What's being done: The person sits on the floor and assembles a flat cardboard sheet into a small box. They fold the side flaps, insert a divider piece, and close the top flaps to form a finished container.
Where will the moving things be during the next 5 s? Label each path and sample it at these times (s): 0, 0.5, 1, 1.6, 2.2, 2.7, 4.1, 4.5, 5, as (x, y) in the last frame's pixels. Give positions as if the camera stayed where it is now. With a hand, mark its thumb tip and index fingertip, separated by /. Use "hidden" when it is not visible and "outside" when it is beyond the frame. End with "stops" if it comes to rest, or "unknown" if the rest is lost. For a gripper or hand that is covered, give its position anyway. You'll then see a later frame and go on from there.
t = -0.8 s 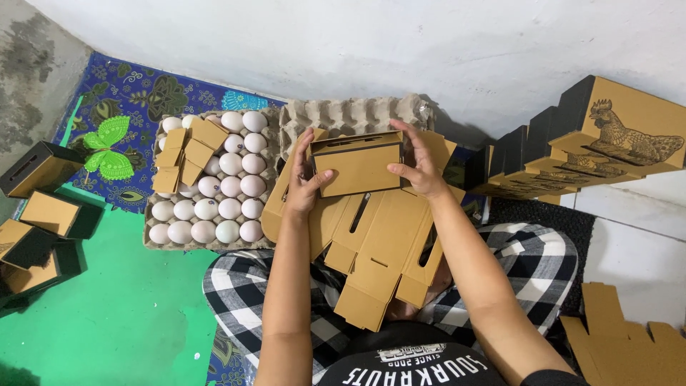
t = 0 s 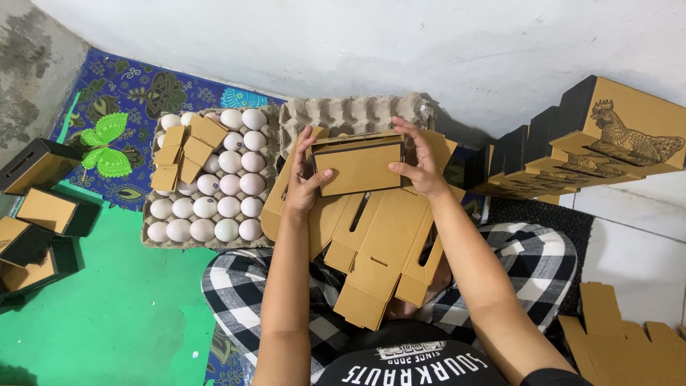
tan and black cardboard box with chicken print: (357, 165) (357, 165) (357, 164) (357, 163) (363, 168) (364, 178) (362, 173) (362, 173) (366, 168)
left hand: (335, 171)/(315, 138) (334, 172)/(316, 144) (333, 171)/(315, 148) (333, 171)/(314, 153) (361, 168)/(325, 173) (339, 183)/(319, 189) (352, 167)/(339, 161) (320, 166)/(325, 153) (355, 181)/(309, 159)
right hand: (383, 165)/(392, 127) (387, 164)/(395, 133) (387, 165)/(396, 136) (383, 166)/(396, 141) (365, 166)/(403, 158) (394, 173)/(405, 174) (368, 158)/(382, 152) (398, 147)/(392, 138) (391, 167)/(391, 149)

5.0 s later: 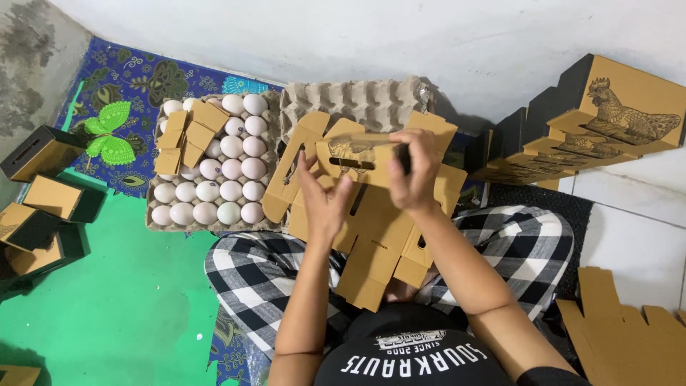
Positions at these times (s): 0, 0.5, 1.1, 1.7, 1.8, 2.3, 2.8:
tan and black cardboard box with chicken print: (361, 160) (340, 161) (345, 181) (357, 150) (358, 149) (343, 155) (342, 172)
left hand: (350, 173)/(305, 152) (324, 181)/(309, 156) (309, 185)/(338, 171) (323, 192)/(304, 153) (333, 183)/(306, 153) (306, 178)/(307, 160) (300, 188)/(302, 159)
right hand: (386, 159)/(387, 140) (360, 196)/(353, 141) (359, 193)/(368, 120) (384, 160)/(395, 123) (389, 154)/(395, 130) (380, 183)/(390, 128) (387, 174)/(378, 151)

